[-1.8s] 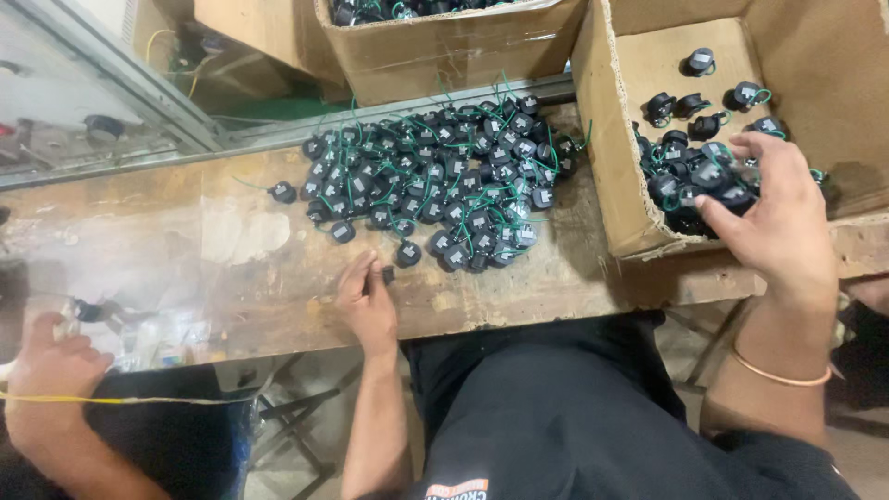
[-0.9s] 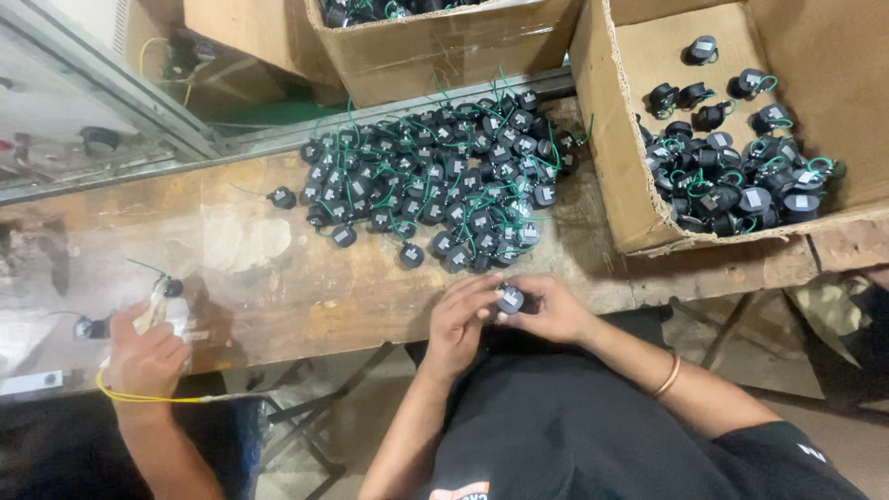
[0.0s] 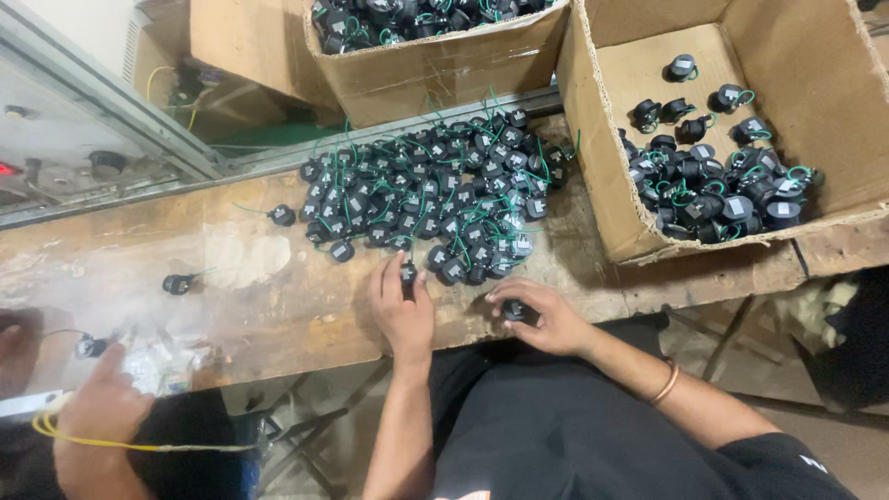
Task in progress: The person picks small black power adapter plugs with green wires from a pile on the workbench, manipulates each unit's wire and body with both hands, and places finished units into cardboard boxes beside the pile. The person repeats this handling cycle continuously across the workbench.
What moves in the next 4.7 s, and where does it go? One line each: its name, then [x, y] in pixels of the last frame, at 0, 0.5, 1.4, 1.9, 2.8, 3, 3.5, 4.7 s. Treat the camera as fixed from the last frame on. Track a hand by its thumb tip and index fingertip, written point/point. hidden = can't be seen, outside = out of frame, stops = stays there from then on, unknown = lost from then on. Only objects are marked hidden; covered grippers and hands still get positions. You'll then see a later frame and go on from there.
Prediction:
black plug with green wire: [515, 310] [519, 298] [526, 322] [519, 314] [527, 324] stops
black plug with green wire: [408, 274] [443, 297] [509, 323] hidden hidden hidden hidden hidden
black plug with green wire: [451, 271] [451, 271] [451, 271] [449, 275] [506, 327] [516, 319] [510, 318] hidden
black plug with green wire: [438, 258] [438, 258] [438, 258] [438, 258] [438, 258] [438, 258] [438, 258] [526, 314]
left hand: [423, 277]/[403, 253] [437, 299]/[441, 290] [488, 311]/[474, 308] [461, 285]/[440, 273] [490, 308]/[486, 300] [495, 308]/[500, 300] [483, 304]/[471, 305] [498, 297]/[497, 287]
right hand: [508, 325]/[494, 300] [506, 316]/[495, 279] [501, 337]/[498, 317] [506, 326]/[491, 306] [504, 346]/[493, 302] [506, 342]/[498, 308] [505, 337]/[504, 307] [501, 340]/[497, 302]

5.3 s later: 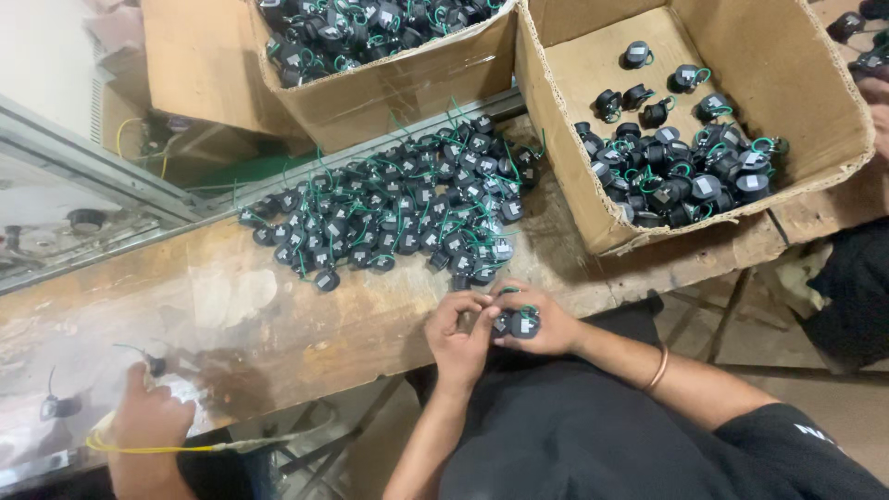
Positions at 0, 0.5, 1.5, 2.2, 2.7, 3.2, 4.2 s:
black plug with green wire: [524, 324] [533, 290] [525, 288] [529, 288] [530, 266] [527, 282] [530, 283]
black plug with green wire: [460, 282] [453, 283] [501, 309] [506, 322] hidden hidden hidden
black plug with green wire: hidden hidden [457, 265] [457, 265] [444, 288] [507, 310] [501, 306]
left hand: [494, 309]/[477, 307] [469, 294]/[441, 270] [487, 292]/[491, 281] [477, 301]/[462, 296] [443, 292]/[438, 281] [492, 292]/[491, 278] [476, 307]/[467, 287]
right hand: [498, 346]/[491, 312] [533, 307]/[508, 286] [516, 311]/[501, 270] [521, 311]/[507, 288] [536, 274]/[518, 251] [524, 312]/[505, 269] [514, 315]/[516, 270]

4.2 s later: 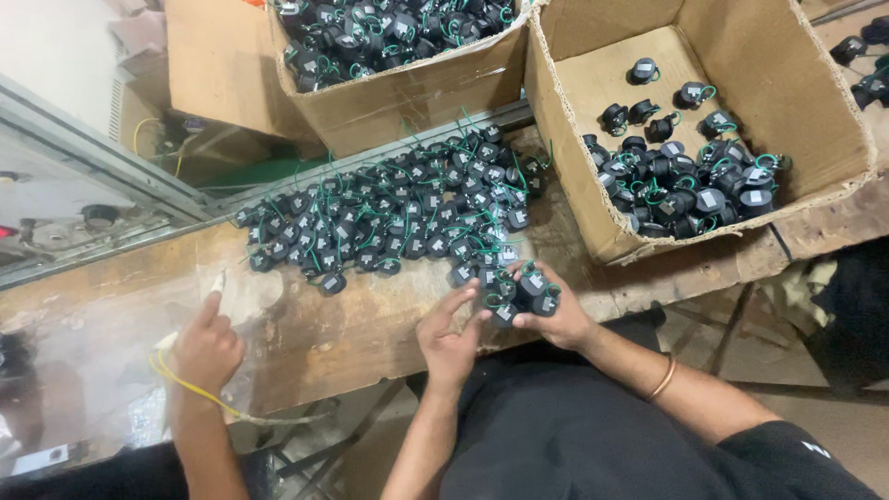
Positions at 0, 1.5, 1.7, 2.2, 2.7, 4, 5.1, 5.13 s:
black plug with green wire: [533, 292] [735, 186] hidden hidden hidden hidden hidden hidden
black plug with green wire: [463, 274] [460, 295] [463, 306] [504, 334] [509, 336] [508, 332] [524, 309] [524, 308]
black plug with green wire: hidden hidden hidden hidden hidden [463, 255] [455, 270] [453, 270]
left hand: [479, 314]/[471, 293] [463, 294]/[458, 283] [458, 304]/[454, 296] [492, 312]/[495, 303] [502, 319]/[487, 321] [496, 329]/[503, 317] [441, 284]/[428, 265] [444, 284]/[432, 266]
right hand: [517, 323]/[520, 278] [727, 185]/[736, 172] [662, 230]/[668, 235] [499, 354]/[484, 329] [501, 354]/[491, 327] [510, 348]/[500, 313] [510, 319]/[501, 313] [510, 319]/[501, 314]

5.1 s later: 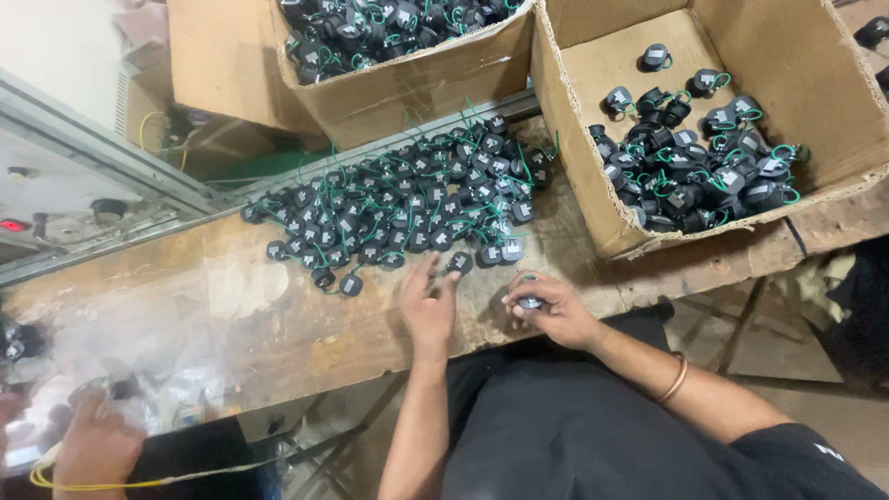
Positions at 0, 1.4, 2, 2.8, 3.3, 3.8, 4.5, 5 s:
black plug with green wire: [529, 301] [532, 317] [538, 319] [547, 309] [534, 321] [541, 309] [539, 271] [535, 276]
black plug with green wire: [458, 262] [514, 315] hidden hidden hidden hidden hidden hidden
black plug with green wire: [440, 239] [440, 239] [443, 244] [522, 310] [514, 323] [517, 307] hidden hidden
black plug with green wire: hidden [419, 242] [419, 242] [419, 242] [419, 242] [419, 242] [419, 241] [445, 291]
left hand: [449, 276]/[437, 259] [515, 314]/[498, 309] [478, 276]/[463, 249] [515, 294]/[519, 284] [505, 296]/[509, 290] [506, 318]/[498, 308] [450, 271]/[432, 244] [454, 284]/[450, 272]
right hand: [515, 312]/[506, 307] [507, 331]/[506, 309] [510, 339]/[521, 318] [516, 331]/[509, 294] [510, 341]/[503, 310] [514, 329]/[509, 298] [537, 288]/[520, 255] [532, 299]/[516, 257]

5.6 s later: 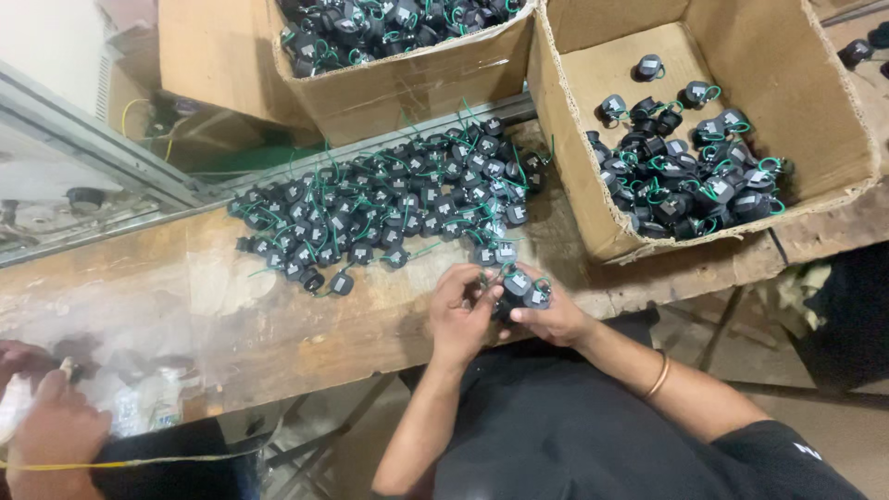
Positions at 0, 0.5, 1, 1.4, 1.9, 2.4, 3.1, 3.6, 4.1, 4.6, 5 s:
black plug with green wire: [525, 289] [532, 287] [528, 278] [529, 272] [531, 281] [528, 294] [693, 227] hidden hidden hidden hidden
black plug with green wire: [476, 292] [505, 310] hidden hidden hidden hidden hidden hidden hidden hidden hidden
black plug with green wire: [396, 258] [396, 258] [399, 257] [422, 287] [508, 307] [497, 311] hidden hidden hidden hidden hidden
black plug with green wire: [360, 254] [360, 254] [360, 254] [360, 254] [360, 254] [360, 254] [373, 255] [373, 293] [495, 321] [490, 329] [502, 321]
left hand: [499, 290]/[491, 277] [500, 311]/[482, 303] [412, 265]/[391, 242] [430, 279]/[429, 266] [491, 298]/[485, 283] [492, 304]/[474, 305] [401, 283]/[402, 260] [361, 285]/[359, 278] [478, 304]/[489, 291] [496, 315]/[476, 312] [334, 226]/[293, 214]
right hand: [517, 314]/[501, 269] [521, 313]/[510, 281] [531, 286]/[516, 258] [536, 276]/[516, 251] [523, 306]/[513, 269] [507, 324]/[515, 281] [658, 262]/[675, 212] [688, 175]/[702, 155] [487, 346]/[475, 309] [489, 346]/[486, 319] [488, 341]/[485, 316]

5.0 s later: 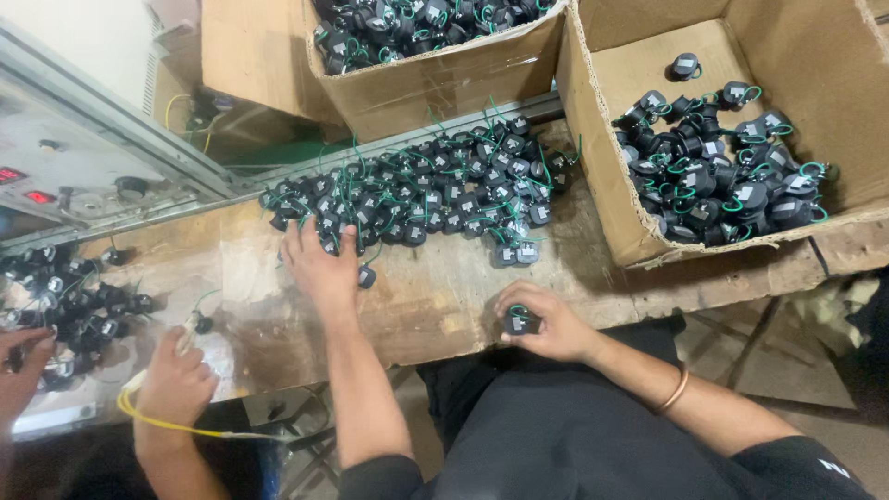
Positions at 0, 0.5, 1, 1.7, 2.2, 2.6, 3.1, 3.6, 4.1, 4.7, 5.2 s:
black plug with green wire: [521, 321] [509, 334] [510, 322] [512, 317] [506, 338] [511, 329] [532, 341] [530, 330] [527, 326] [538, 336] [532, 337]
black plug with green wire: hidden hidden hidden hidden [432, 319] [432, 319] [420, 328] [413, 331] [415, 326] [524, 340] [512, 339]
bunch of black wired plugs: [326, 243] [419, 257] [445, 260] [440, 274] hidden hidden hidden hidden hidden hidden hidden
bunch of black wired plugs: [289, 199] [289, 199] [289, 199] [309, 204] [404, 254] [403, 262] stops
left hand: [359, 220]/[320, 207] [465, 262]/[433, 235] [500, 261]/[481, 237] [345, 188]/[305, 157] [426, 241]/[403, 228] [388, 295]/[381, 284] [431, 325]/[416, 317] [416, 327]/[404, 303] [412, 319]/[407, 302] [523, 334]/[530, 321] [515, 333]/[496, 335]
right hand: [506, 341]/[504, 315] [502, 349]/[493, 329] [502, 337]/[495, 316] [503, 335]/[496, 312] [503, 350]/[490, 328] [507, 343]/[493, 320] [530, 348]/[501, 332] [519, 347]/[502, 331] [514, 346]/[499, 327] [520, 356]/[511, 333] [510, 360]/[501, 331]

